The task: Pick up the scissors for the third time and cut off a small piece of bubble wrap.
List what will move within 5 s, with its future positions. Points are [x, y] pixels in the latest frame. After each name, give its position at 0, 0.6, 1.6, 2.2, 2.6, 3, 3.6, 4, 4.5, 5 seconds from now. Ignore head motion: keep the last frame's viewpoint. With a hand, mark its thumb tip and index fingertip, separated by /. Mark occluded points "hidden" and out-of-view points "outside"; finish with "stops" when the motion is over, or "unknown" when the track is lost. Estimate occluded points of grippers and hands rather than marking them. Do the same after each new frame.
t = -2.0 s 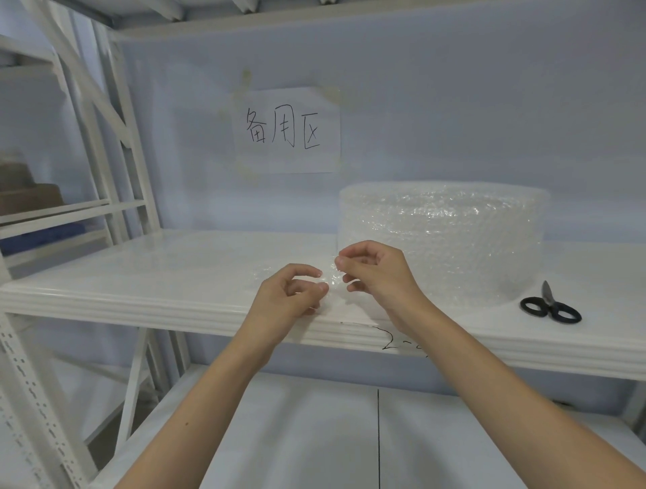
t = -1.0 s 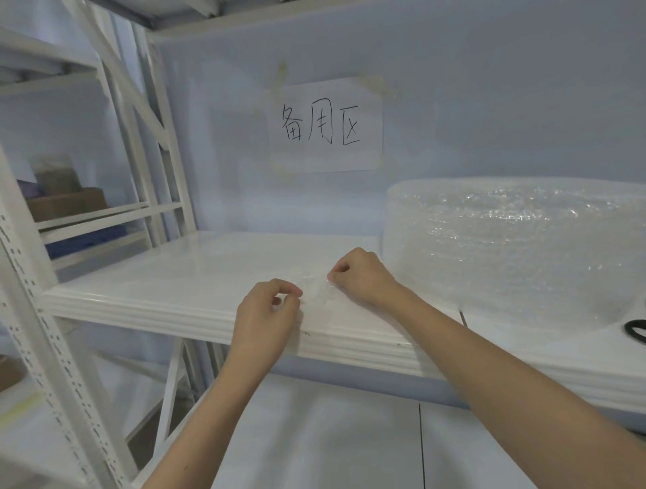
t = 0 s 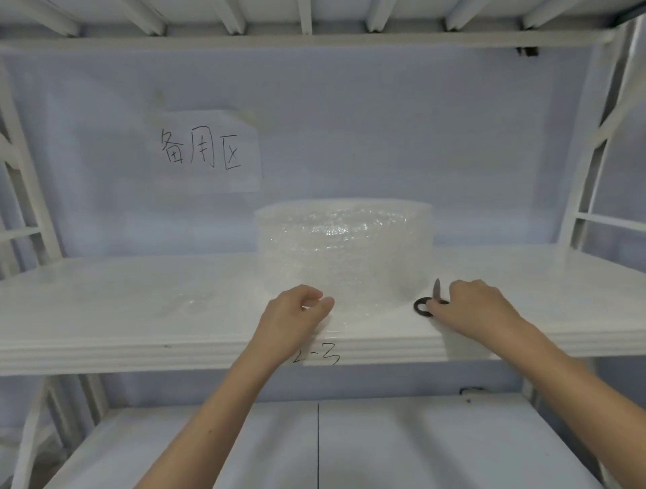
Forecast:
black-handled scissors: [435, 301] [454, 305] [398, 378] [387, 349] [386, 351] [381, 344] [373, 334] [375, 331] [370, 315] [368, 313]
left hand: [330, 296]/[324, 294] [373, 311]/[379, 315] [354, 315]/[354, 323] [367, 314]/[369, 320] [365, 318]/[366, 325] [360, 316]/[362, 325] [364, 308]/[361, 324] [354, 292]/[356, 309] [364, 299]/[368, 320] [349, 264]/[352, 292]
right hand: [433, 295]/[454, 308] [459, 307]/[487, 308] [410, 383]/[423, 420] [398, 346]/[407, 386] [399, 348]/[409, 386] [388, 348]/[405, 375] [381, 339]/[396, 366] [383, 334]/[395, 367] [377, 317]/[388, 349] [376, 317]/[388, 348]

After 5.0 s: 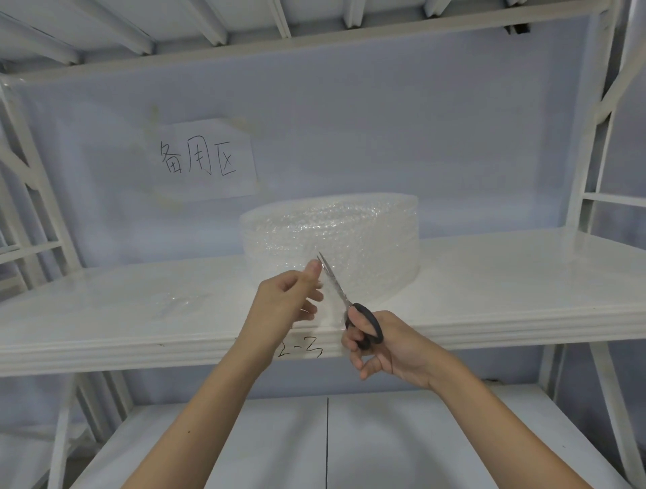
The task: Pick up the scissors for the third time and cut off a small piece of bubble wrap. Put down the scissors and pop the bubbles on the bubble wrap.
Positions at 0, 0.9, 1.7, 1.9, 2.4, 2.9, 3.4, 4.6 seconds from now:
black-handled scissors: [350, 307] [351, 303] [343, 279] [336, 275] [399, 256] [419, 274] hidden [409, 293]
small bubble wrap piece: hidden hidden [339, 312] [336, 318] [309, 322] [308, 324] [285, 312] [231, 315]
left hand: [317, 259]/[326, 286] [323, 272]/[332, 293] [333, 284]/[340, 305] [333, 292]/[338, 314] [303, 291]/[318, 301] [306, 294]/[319, 300] [283, 284]/[297, 285] [221, 294]/[225, 286]
right hand: [344, 309]/[359, 338] [345, 306]/[358, 339] [333, 277]/[340, 310] [322, 279]/[334, 306] [387, 261]/[394, 291] [423, 267]/[441, 297] [379, 263]/[390, 284] [228, 314]/[228, 313]

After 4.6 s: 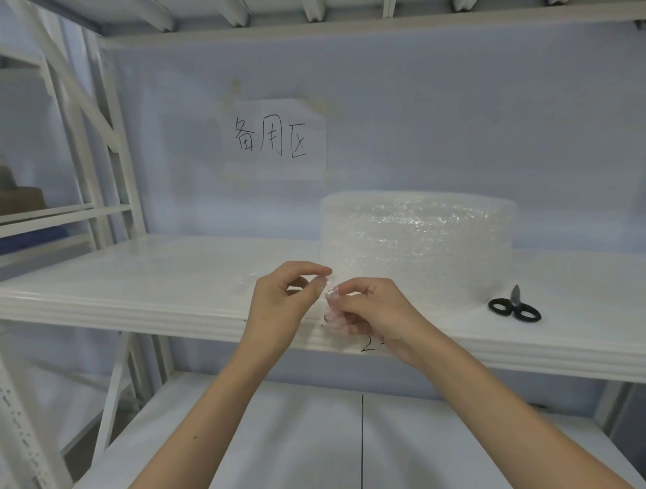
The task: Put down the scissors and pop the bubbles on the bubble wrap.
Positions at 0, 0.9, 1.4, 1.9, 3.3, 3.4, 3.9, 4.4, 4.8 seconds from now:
small bubble wrap piece: [332, 302] [336, 303] [334, 302] [331, 301] [311, 299] [309, 299] [301, 296] [274, 277] [278, 277]
left hand: [322, 280]/[332, 272] [327, 302]/[348, 289] [325, 300]/[344, 292] [322, 298]/[339, 296] [306, 301]/[306, 306] [302, 304]/[305, 306] [292, 309]/[290, 305] [225, 254]/[231, 257] [214, 254]/[226, 253]
right hand: [328, 301]/[326, 300] [338, 282]/[334, 282] [339, 282]/[333, 281] [338, 281]/[332, 281] [319, 276]/[313, 279] [318, 275]/[314, 277] [308, 274]/[303, 278] [283, 265]/[280, 263] [294, 266]/[293, 266]

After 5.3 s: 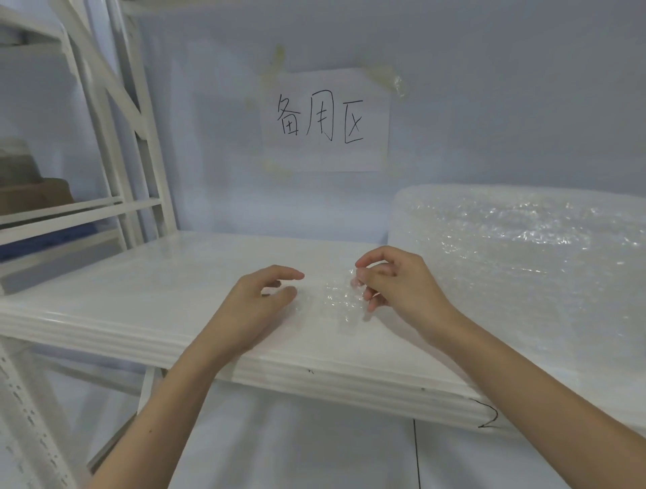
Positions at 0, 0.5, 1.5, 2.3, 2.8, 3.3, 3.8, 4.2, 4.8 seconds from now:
small bubble wrap piece: [344, 299] [341, 302] [353, 299] [341, 305] [338, 301] [342, 303] [334, 306] [328, 306] [329, 307]
left hand: [292, 287]/[306, 278] [297, 306]/[309, 293] [341, 311]/[343, 287] [262, 259]/[279, 251] [256, 260]/[274, 258] [260, 264]/[278, 265] stops
right hand: [359, 272]/[358, 270] [353, 279]/[352, 277] [361, 277]/[358, 275] [342, 287]/[338, 294] [346, 282]/[346, 280] [346, 286]/[340, 279] [349, 291]/[339, 289] [345, 281]/[335, 283] [347, 317]/[349, 317]

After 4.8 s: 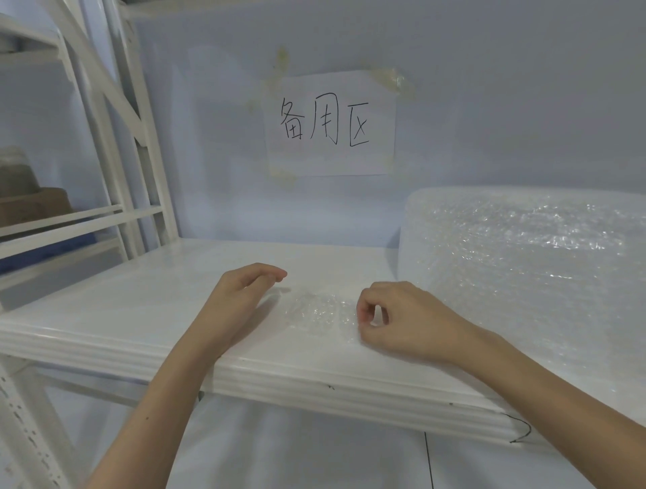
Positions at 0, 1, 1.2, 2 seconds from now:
right hand: [364, 327]/[366, 327] [354, 325]/[361, 329] [363, 319]/[369, 328] [363, 311]/[358, 319]

